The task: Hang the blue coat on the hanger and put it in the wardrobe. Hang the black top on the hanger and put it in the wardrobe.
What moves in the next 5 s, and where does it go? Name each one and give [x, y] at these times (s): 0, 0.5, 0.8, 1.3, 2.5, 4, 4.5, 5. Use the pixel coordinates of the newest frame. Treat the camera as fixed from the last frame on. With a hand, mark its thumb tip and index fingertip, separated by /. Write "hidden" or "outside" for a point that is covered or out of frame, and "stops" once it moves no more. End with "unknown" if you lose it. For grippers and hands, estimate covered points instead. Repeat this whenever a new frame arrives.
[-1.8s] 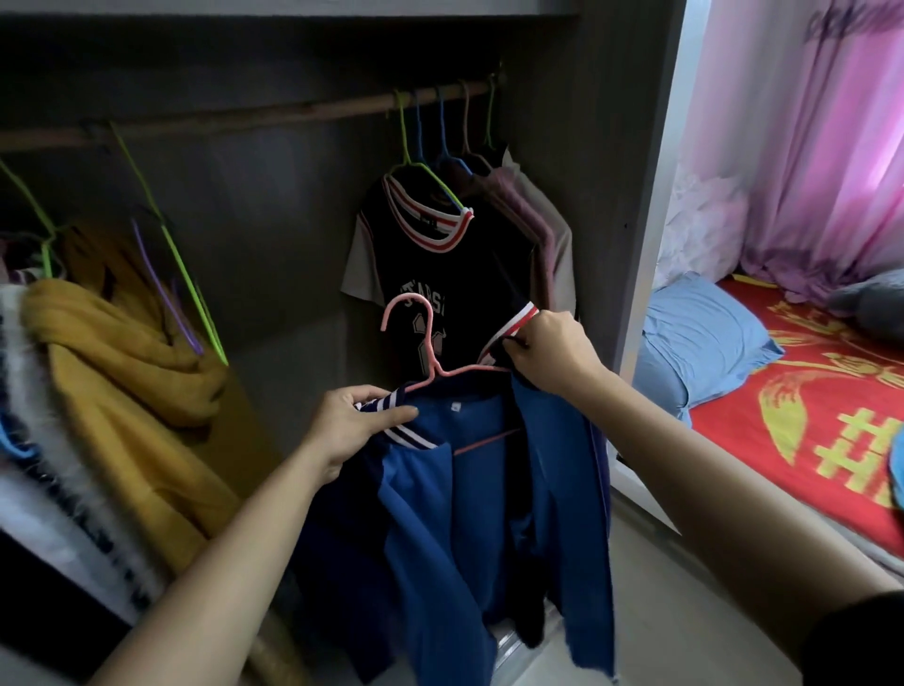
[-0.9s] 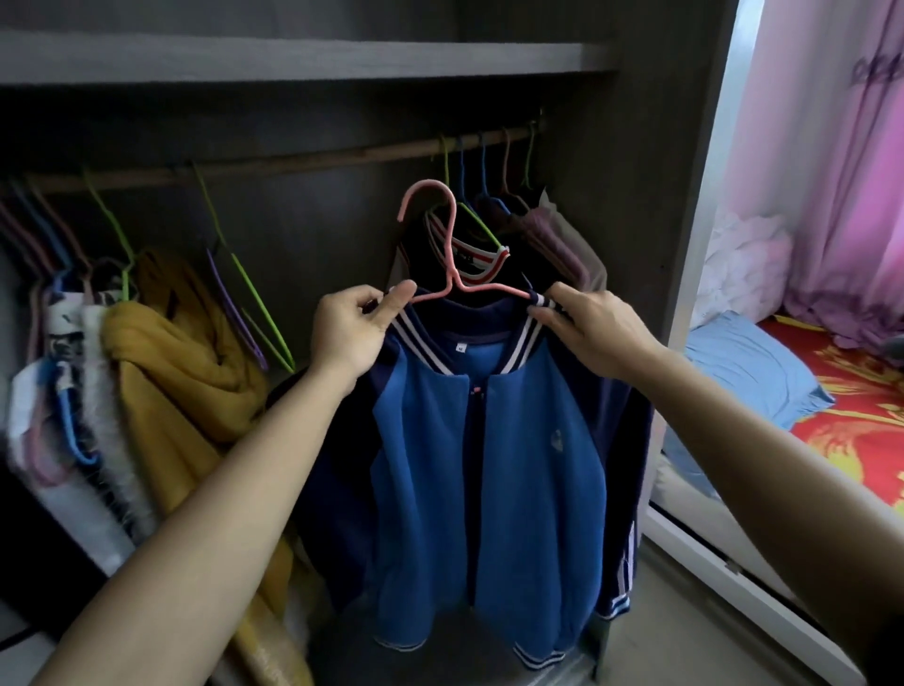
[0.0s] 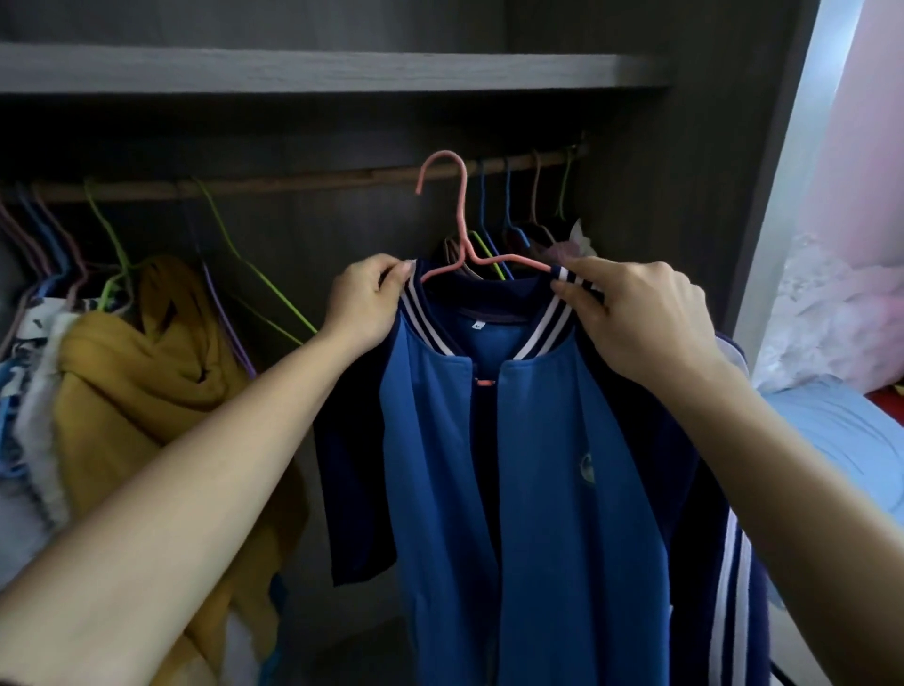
blue jacket with striped navy sleeves: [523, 495] [516, 460] [514, 464] [422, 405] [421, 444] hidden hidden hidden
pink hanger: [465, 252] [471, 234] [476, 240] [382, 191] [382, 237] hidden hidden hidden
left hand: [407, 261]/[411, 276] [448, 252]/[452, 269] [463, 256]/[466, 275] [353, 205]/[359, 163] [433, 369]/[436, 333] outside outside outside
right hand: [559, 279]/[558, 264] [555, 256]/[561, 246] [558, 271]/[566, 265] [455, 206]/[473, 210] [547, 405]/[567, 389] unknown

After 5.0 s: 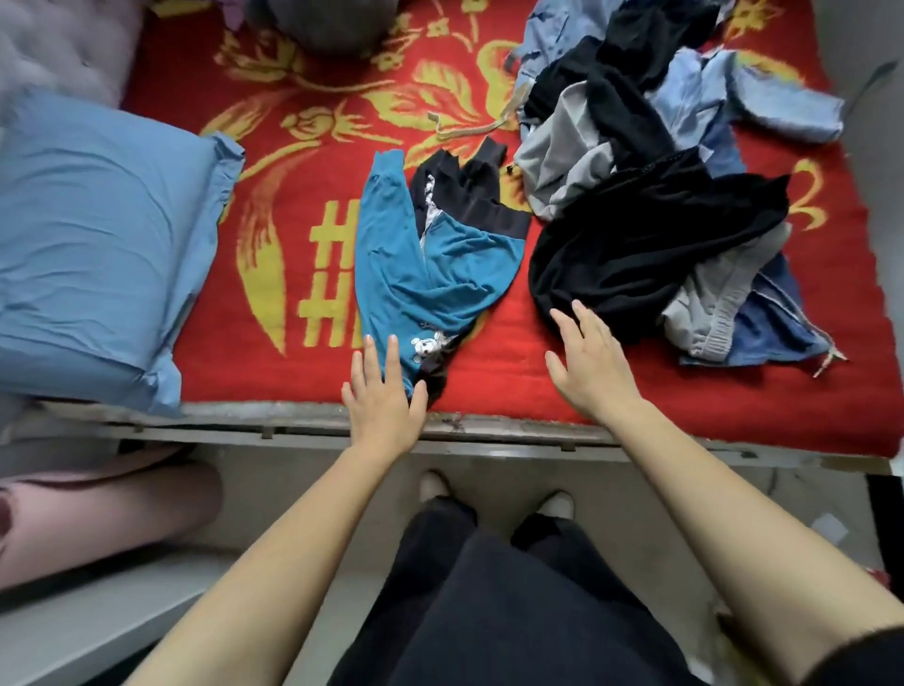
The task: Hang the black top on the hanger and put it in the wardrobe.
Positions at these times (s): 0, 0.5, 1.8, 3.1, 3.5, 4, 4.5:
black and teal cartoon top: [435, 255] [437, 271] [459, 284] [441, 301] stops
left hand: [420, 381]/[387, 336] [407, 373]/[366, 370] [394, 343]/[389, 361] [420, 295]/[392, 297] [372, 312]/[363, 309] [362, 318]/[354, 315] [412, 282]/[386, 267]
right hand: [551, 353]/[560, 310] [475, 363]/[476, 333] [505, 345]/[513, 340] [480, 304]/[507, 285] [449, 327]/[463, 327] [491, 286]/[489, 295] [506, 321]/[506, 321]

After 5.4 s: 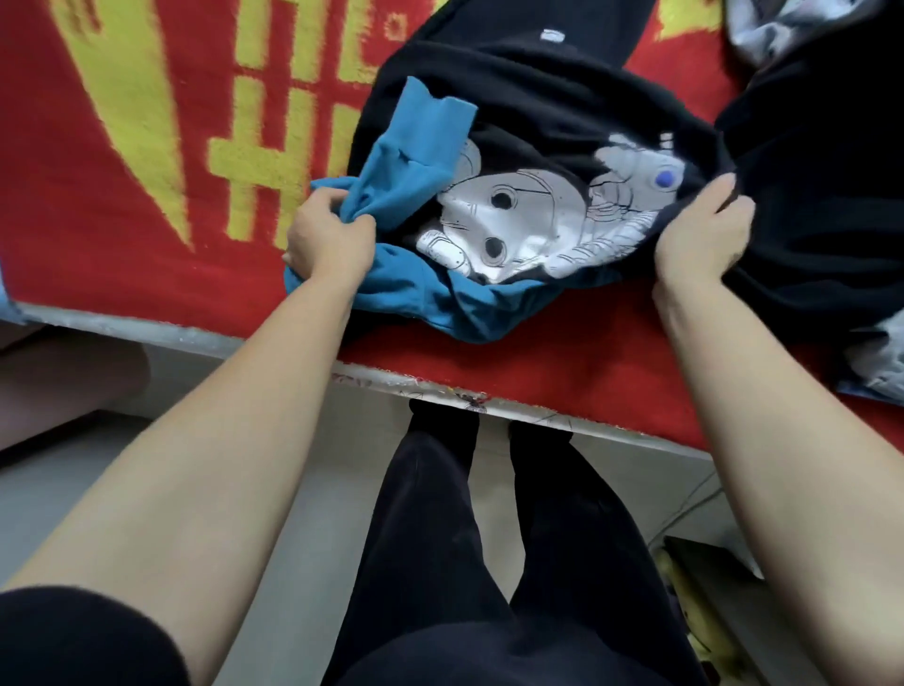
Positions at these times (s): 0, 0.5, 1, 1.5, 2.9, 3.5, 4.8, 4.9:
black and teal cartoon top: [516, 184] [507, 191] [506, 205] [500, 195] hidden hidden outside outside
left hand: [359, 220]/[349, 198] [436, 267]/[435, 281] [384, 302]/[352, 284] [334, 255]/[324, 265] unknown
right hand: [727, 188]/[721, 202] [509, 264]/[508, 246] [737, 203]/[753, 184] [460, 303]/[440, 241] unknown

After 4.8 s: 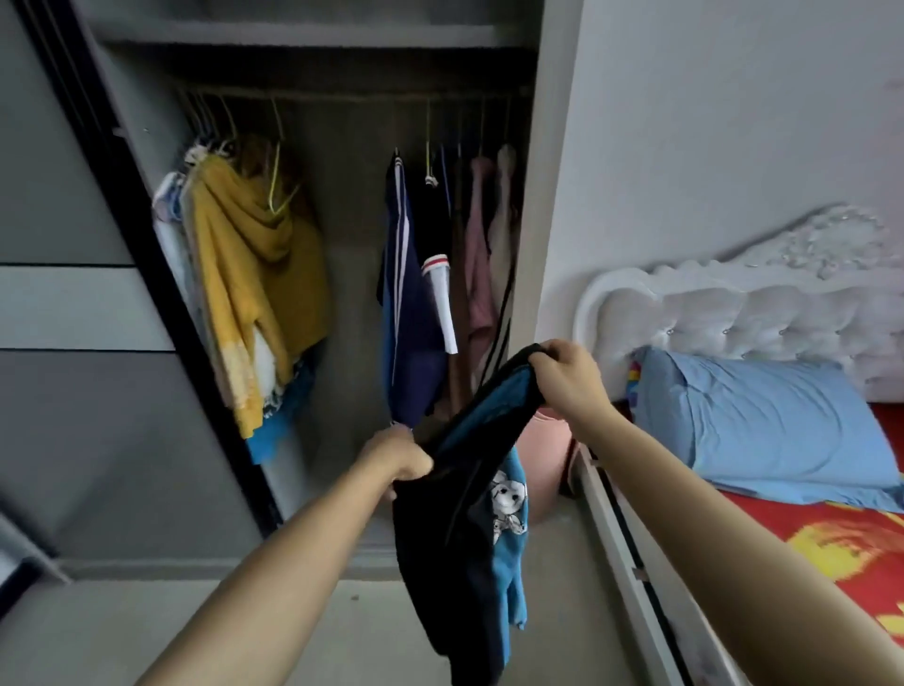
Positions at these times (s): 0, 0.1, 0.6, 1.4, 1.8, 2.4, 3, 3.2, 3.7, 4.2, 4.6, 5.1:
black and teal cartoon top: [463, 523] [407, 505] [313, 442] [282, 311] [240, 307] [252, 308] [297, 335] [299, 334] [297, 317] [300, 307] [309, 299] [306, 312]
lime green hanger: [278, 153] [278, 153] [278, 153] [278, 153] [278, 153] [321, 136] [398, 258] [385, 283] [374, 254] [365, 257] [368, 235] [364, 248]
left hand: [420, 472]/[410, 458] [372, 443]/[367, 427] [258, 350]/[251, 334] [220, 216]/[213, 240] [214, 209]/[220, 220] [254, 219]/[258, 230] [302, 262]/[304, 262] [304, 252]/[306, 253] [309, 243]/[309, 237] [307, 232]/[313, 229] [319, 219]/[327, 215] [335, 234]/[340, 238]
right hand: [536, 361]/[528, 374] [505, 364]/[503, 374] [394, 344]/[374, 327] [323, 231]/[318, 244] [284, 181]/[291, 192] [313, 193]/[314, 210] [389, 245]/[392, 247] [375, 271]/[368, 283] [364, 241]/[358, 248] [357, 242]/[346, 255] [356, 215]/[344, 236] [353, 215]/[350, 245]

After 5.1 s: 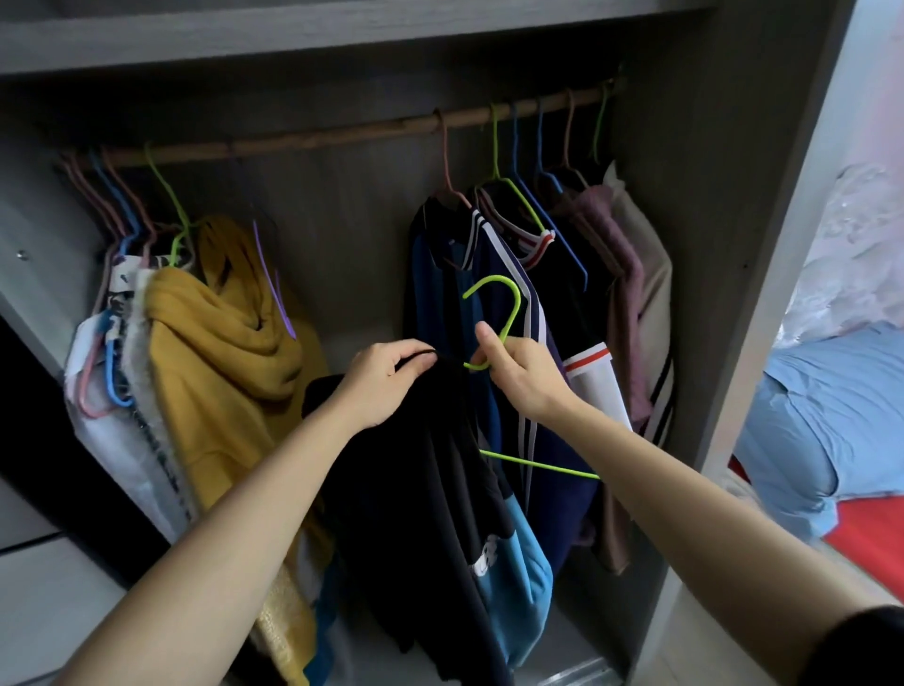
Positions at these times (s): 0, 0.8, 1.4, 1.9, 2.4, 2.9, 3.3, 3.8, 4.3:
black and teal cartoon top: [431, 509] [408, 480] [395, 483] [376, 501] [399, 499] [433, 491] [427, 493] [408, 487] [422, 483]
lime green hanger: [483, 365] [443, 309] [423, 299] [345, 336] [378, 356] [433, 351] [442, 366] [398, 323] [436, 287]
left hand: [434, 355]/[443, 360] [389, 326]/[398, 330] [367, 323]/[373, 326] [320, 335]/[293, 377] [351, 360]/[311, 389] [393, 348]/[396, 358] [345, 347]/[345, 366] [328, 345]/[329, 354] [379, 340]/[384, 330]
right hand: [480, 323]/[472, 370] [443, 507]/[446, 480] [462, 493]/[450, 482] [498, 439]/[519, 443] [521, 380]/[531, 393] [478, 365]/[492, 380] [481, 384]/[496, 393] [446, 331]/[446, 340] [494, 289]/[507, 303]

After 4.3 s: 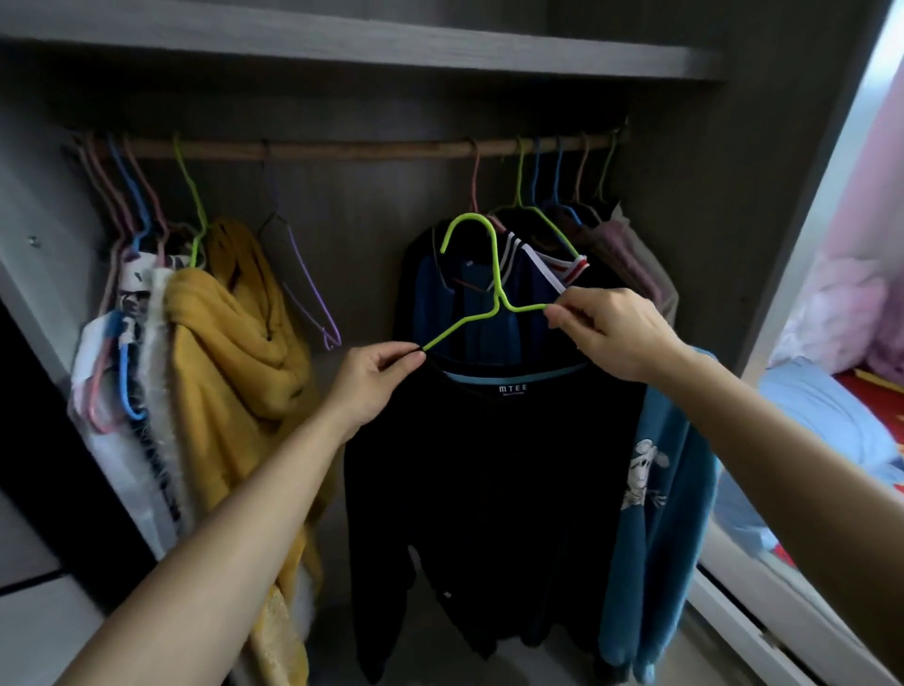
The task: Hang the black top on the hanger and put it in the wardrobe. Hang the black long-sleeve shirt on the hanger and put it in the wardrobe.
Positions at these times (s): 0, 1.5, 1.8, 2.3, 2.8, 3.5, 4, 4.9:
black and teal cartoon top: [516, 495] [427, 330] [422, 356] [443, 415] [591, 516] hidden hidden hidden
lime green hanger: [500, 303] [417, 213] [416, 214] [416, 218] hidden hidden hidden hidden
left hand: [420, 354]/[424, 345] [361, 219]/[363, 145] [379, 237]/[369, 201] [414, 381]/[410, 370] outside/[857, 475] unknown
right hand: [551, 307]/[557, 321] [433, 244]/[422, 252] [460, 294]/[454, 285] [503, 412]/[490, 403] outside unknown

